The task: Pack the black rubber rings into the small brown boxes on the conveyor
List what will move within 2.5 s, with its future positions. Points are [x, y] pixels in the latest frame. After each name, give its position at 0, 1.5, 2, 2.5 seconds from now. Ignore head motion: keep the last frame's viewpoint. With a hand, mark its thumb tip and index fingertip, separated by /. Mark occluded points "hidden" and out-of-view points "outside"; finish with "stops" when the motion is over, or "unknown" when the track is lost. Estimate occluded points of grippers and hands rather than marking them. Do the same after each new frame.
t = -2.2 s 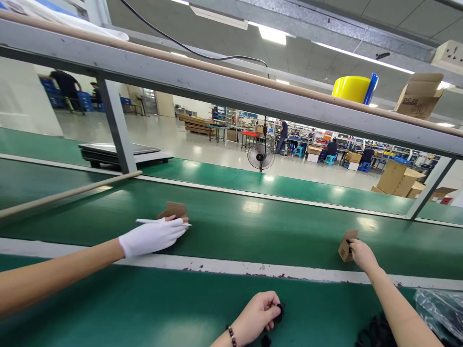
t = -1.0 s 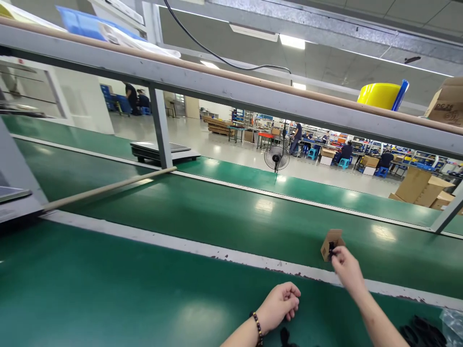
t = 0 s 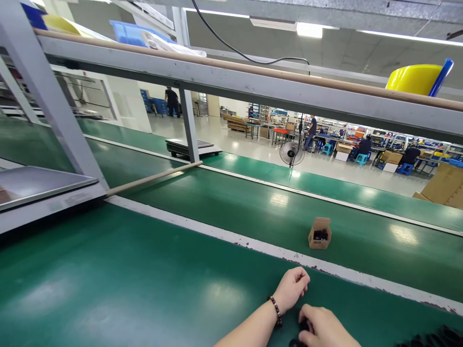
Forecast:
bunch of black rubber rings: [304, 328] [318, 295] [316, 293] [315, 294]
left hand: [309, 278]/[308, 285] [318, 295]/[316, 295] [320, 291]/[312, 293] [321, 285]/[312, 289]
right hand: [309, 337]/[299, 329] [318, 292]/[320, 298] [319, 295]/[316, 291] [311, 293]/[316, 284]

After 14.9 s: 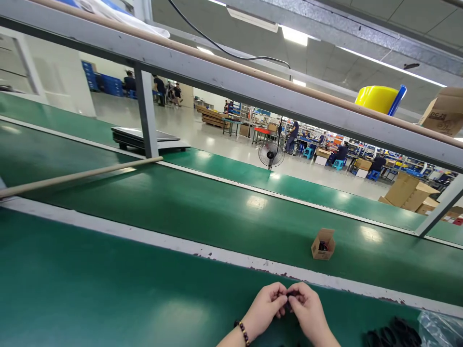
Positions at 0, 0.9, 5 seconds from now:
left hand: [289, 298]/[287, 300] [290, 308]/[290, 305] [293, 299]/[288, 309]
right hand: [292, 293]/[288, 293] [300, 320]/[297, 313] [295, 315]/[290, 302]

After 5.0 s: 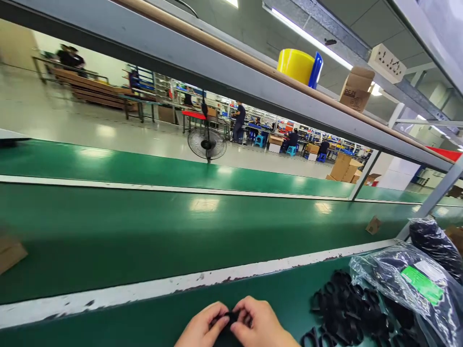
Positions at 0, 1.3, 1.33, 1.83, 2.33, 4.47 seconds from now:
bunch of black rubber rings: [231, 317] [254, 297] [254, 299] [252, 295] [244, 299] hidden
left hand: [230, 315]/[225, 327] [221, 329]/[220, 333] [221, 329]/[220, 333] [218, 332]/[218, 334] [219, 323]/[217, 329] [224, 320]/[216, 326]
right hand: [235, 330]/[229, 318] [260, 302]/[251, 295] [259, 303]/[251, 297] [253, 304]/[252, 304] [253, 305]/[246, 310] [299, 242]/[291, 235]

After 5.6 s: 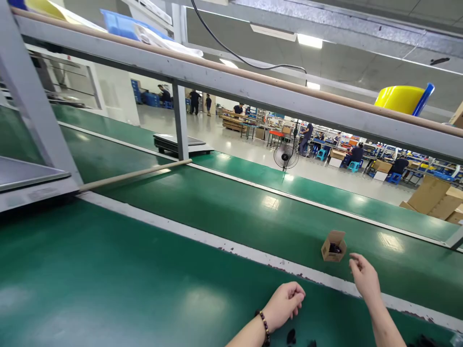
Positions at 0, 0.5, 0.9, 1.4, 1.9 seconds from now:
black rubber ring: hidden outside [302, 312] [310, 301] [306, 303]
left hand: [305, 295]/[303, 299] [302, 290]/[300, 298] [310, 299]/[303, 308] stops
right hand: [350, 261]/[347, 257] outside/[286, 344] [310, 316]/[303, 317] [315, 301]/[315, 302] [316, 307]/[312, 309]

